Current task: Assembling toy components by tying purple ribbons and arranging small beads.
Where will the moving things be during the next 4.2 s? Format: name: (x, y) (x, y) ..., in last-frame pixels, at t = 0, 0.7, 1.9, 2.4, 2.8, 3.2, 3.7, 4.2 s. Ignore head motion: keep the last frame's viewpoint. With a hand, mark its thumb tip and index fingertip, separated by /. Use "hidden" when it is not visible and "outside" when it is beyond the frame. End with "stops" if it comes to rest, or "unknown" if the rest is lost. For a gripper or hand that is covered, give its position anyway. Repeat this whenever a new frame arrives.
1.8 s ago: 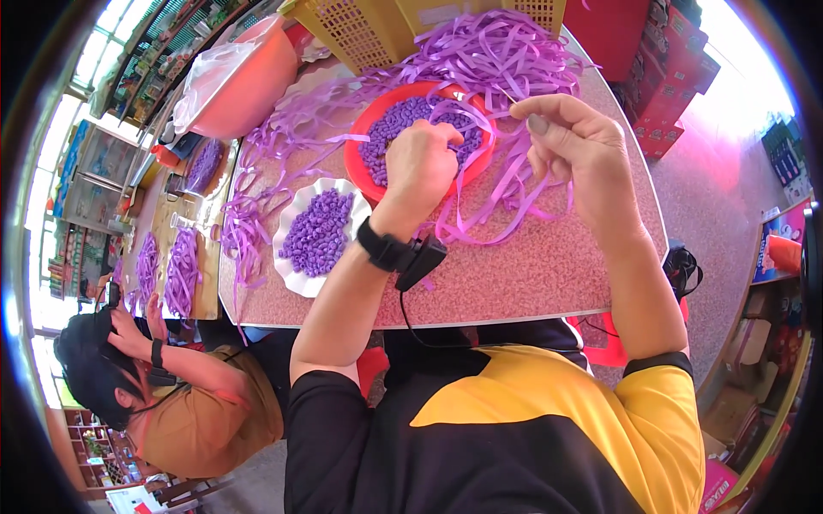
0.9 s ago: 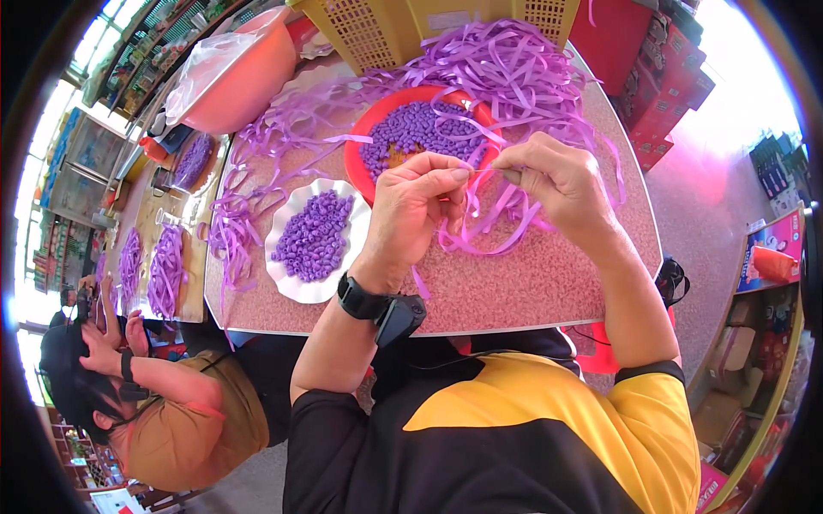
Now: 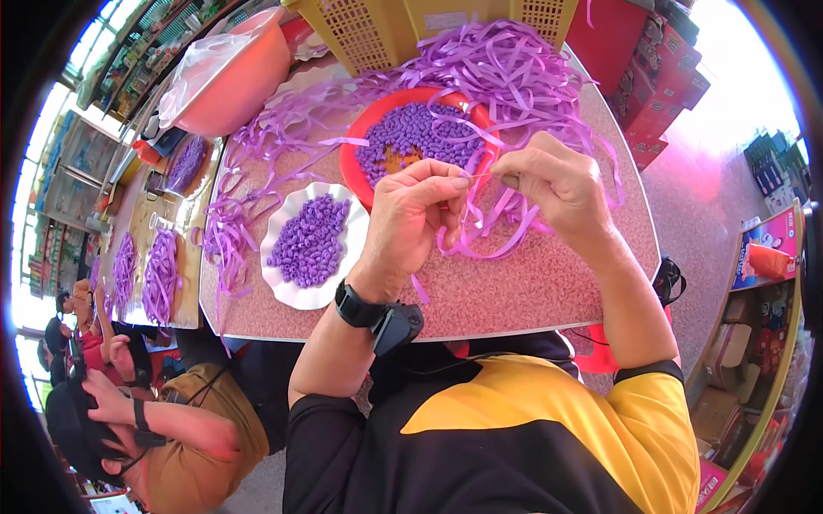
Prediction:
thin metal needle: (481, 175) (485, 183) (491, 188) hidden hidden hidden (517, 125) (504, 146)
purple ribbon: (486, 251) (484, 253) (481, 257) (431, 229) (413, 224) (456, 163) (292, 115) hidden
left hand: (458, 178)/(462, 181) (460, 185)/(461, 186) (471, 187)/(471, 190) (414, 155)/(412, 161) (411, 147)/(417, 153) (399, 50)/(422, 67) (290, 90)/(282, 84) (401, 159)/(398, 157)
right hand: (517, 177)/(504, 168) (524, 181)/(508, 172) (520, 191)/(511, 182) (613, 123)/(607, 111) (631, 121)/(621, 104) (523, 229)/(508, 229) (541, 130)/(538, 127) (531, 158)/(521, 147)

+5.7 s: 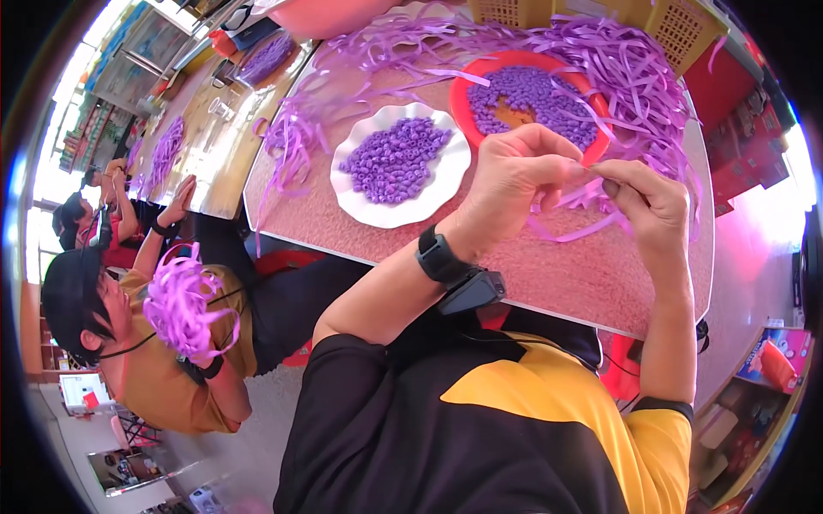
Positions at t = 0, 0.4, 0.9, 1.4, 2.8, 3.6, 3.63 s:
left hand: (571, 164)/(570, 155) (580, 177)/(581, 164) (410, 175)/(408, 162) (404, 177)/(405, 167) (408, 178)/(414, 169) (458, 150)/(467, 153) (470, 148)/(483, 152)
right hand: (612, 185)/(597, 167) (598, 184)/(590, 164) (609, 178)/(602, 168) (604, 185)/(597, 176) (606, 195)/(601, 186) (604, 190)/(596, 176) (602, 191)/(594, 174)

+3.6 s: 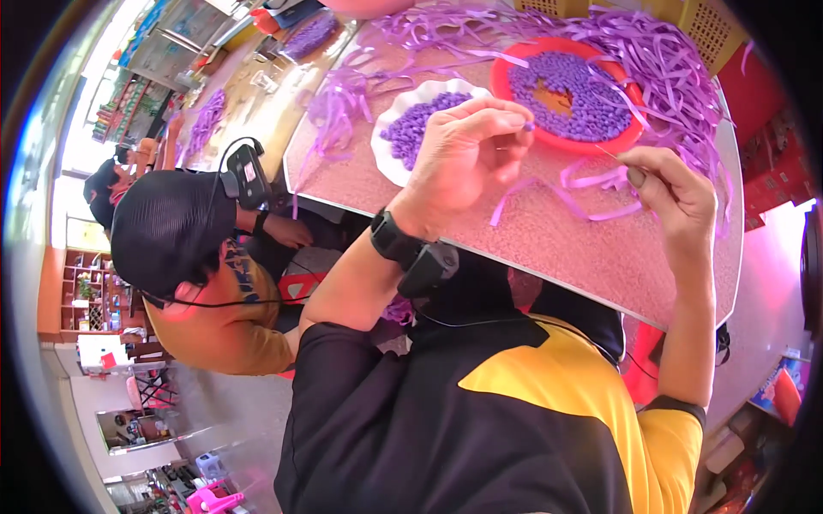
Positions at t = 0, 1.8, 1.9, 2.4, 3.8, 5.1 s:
thin metal needle: (606, 152) hidden hidden (638, 130) (607, 151) (587, 166)
purple ribbon: (581, 216) (581, 216) (581, 216) (594, 215) (608, 191) (595, 212)
small purple bead: (529, 127) hidden hidden hidden hidden (574, 165)
left hand: (507, 121)/(519, 126) (574, 154)/(584, 157) (570, 154)/(578, 156) (551, 198)/(557, 192) (536, 123)/(547, 149) (562, 163)/(570, 165)
right hand: (633, 171)/(625, 154) (643, 155)/(629, 126) (652, 158)/(634, 126) (651, 157)/(639, 142) (619, 172)/(618, 168) (623, 176)/(610, 164)

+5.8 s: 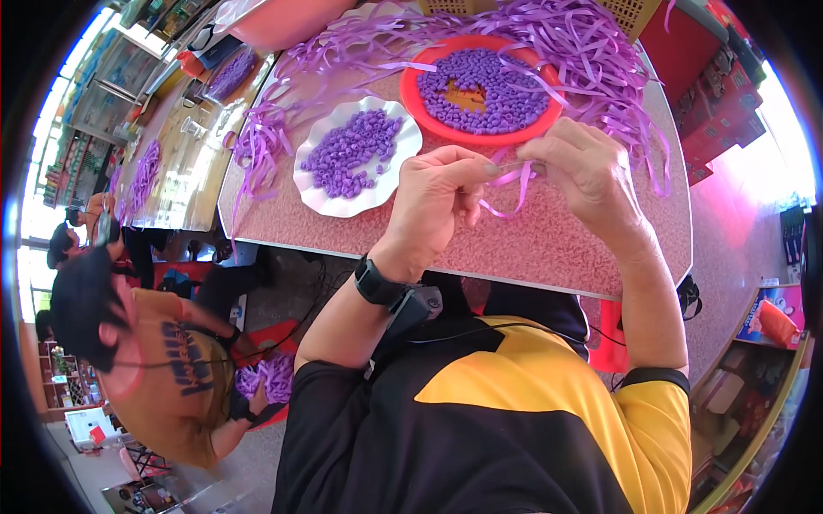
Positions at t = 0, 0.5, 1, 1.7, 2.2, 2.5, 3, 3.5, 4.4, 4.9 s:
thin metal needle: (508, 161) (509, 172) hidden hidden hidden hidden hidden hidden hidden (520, 121)
purple ribbon: (521, 199) (518, 200) (527, 199) (530, 191) (524, 149) (544, 101) (607, 72) (351, 31) hidden hidden
left hand: (488, 167)/(488, 171) (479, 168)/(480, 174) (514, 173)/(512, 172) (522, 162)/(517, 169) (482, 155)/(475, 160) (460, 120)/(459, 131) outside/(581, 15) outside (452, 117)/(453, 111) (486, 112)/(492, 107)
right hand: (549, 163)/(536, 149) (544, 173)/(536, 166) (548, 174)/(536, 164) (560, 168)/(550, 158) (596, 152)/(586, 141) (670, 109)/(663, 90) (593, 153)/(579, 148) (661, 99)/(650, 92) (584, 129)/(574, 122) (555, 143)/(540, 129)

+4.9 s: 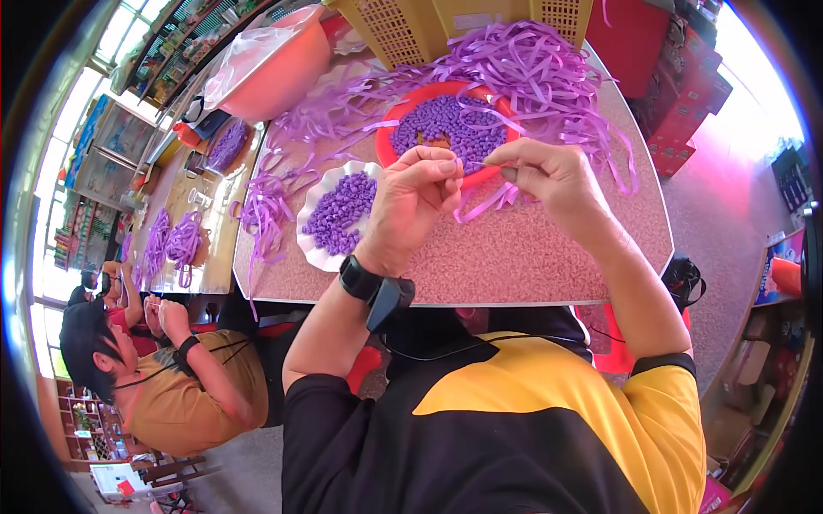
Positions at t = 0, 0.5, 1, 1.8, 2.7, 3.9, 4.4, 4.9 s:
thin metal needle: (476, 163) (472, 175) (471, 181) (469, 192) (478, 204) (476, 206) (470, 199) (466, 198)
purple ribbon: (489, 203) (489, 203) (489, 203) (483, 211) hidden hidden (482, 210) (473, 211)
small purple bead: (459, 163) (456, 178) (460, 183) (460, 193) (466, 205) hidden hidden (449, 197)
left hand: (443, 164)/(448, 158) (452, 181)/(450, 172) (454, 186)/(451, 178) (458, 200)/(455, 186) (468, 211)/(464, 198) (467, 213)/(459, 198) (467, 207)/(459, 193) (449, 203)/(449, 189)
right hand: (511, 175)/(495, 166) (509, 182)/(489, 174) (495, 185)/(480, 181) (486, 196)/(475, 189) (490, 207)/(480, 198) (485, 208)/(483, 202) (485, 203)/(480, 198) (486, 198)/(481, 192)

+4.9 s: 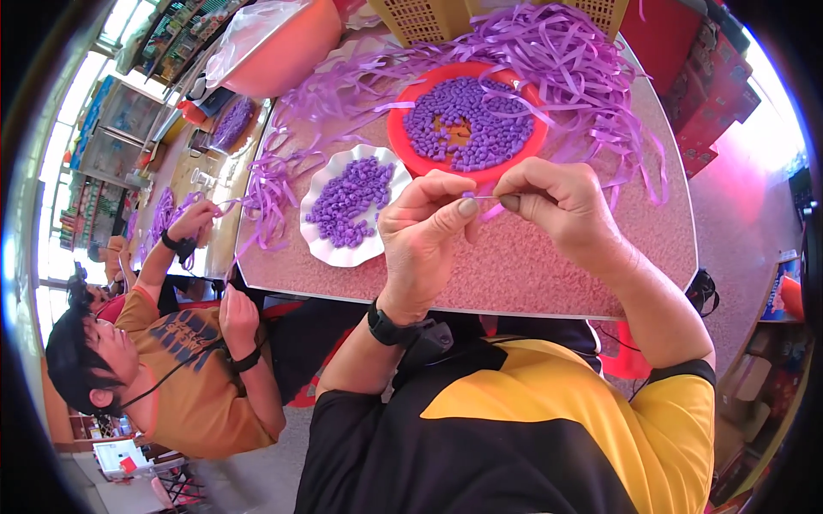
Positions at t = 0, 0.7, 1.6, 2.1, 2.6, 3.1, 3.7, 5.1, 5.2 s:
thin metal needle: (486, 197) (482, 197) (485, 198) (486, 201) (464, 221) (469, 221) (473, 208) hidden hidden
purple ribbon: (492, 209) (496, 209) (486, 212) (486, 214) (481, 195) (484, 193) (482, 215) (531, 187) (530, 187)
small purple bead: (468, 195) (460, 200) (384, 208) hidden hidden hidden hidden hidden hidden
small purple bead: hidden hidden hidden hidden (442, 220) (458, 223) (461, 210) hidden hidden
left hand: (467, 203)/(468, 186) (446, 204)/(462, 192) (379, 213)/(377, 210) (378, 215)/(373, 213) (435, 222)/(436, 214) (451, 230)/(448, 218) (457, 213)/(455, 200) (471, 235)/(482, 244) (460, 241)/(472, 248)
right hand: (509, 198)/(504, 192) (516, 194)/(510, 186) (522, 196)/(506, 192) (516, 204)/(505, 198) (508, 215)/(485, 208) (509, 218)/(487, 209) (515, 205)/(493, 199) (588, 96)/(584, 96) (593, 93)/(590, 94)

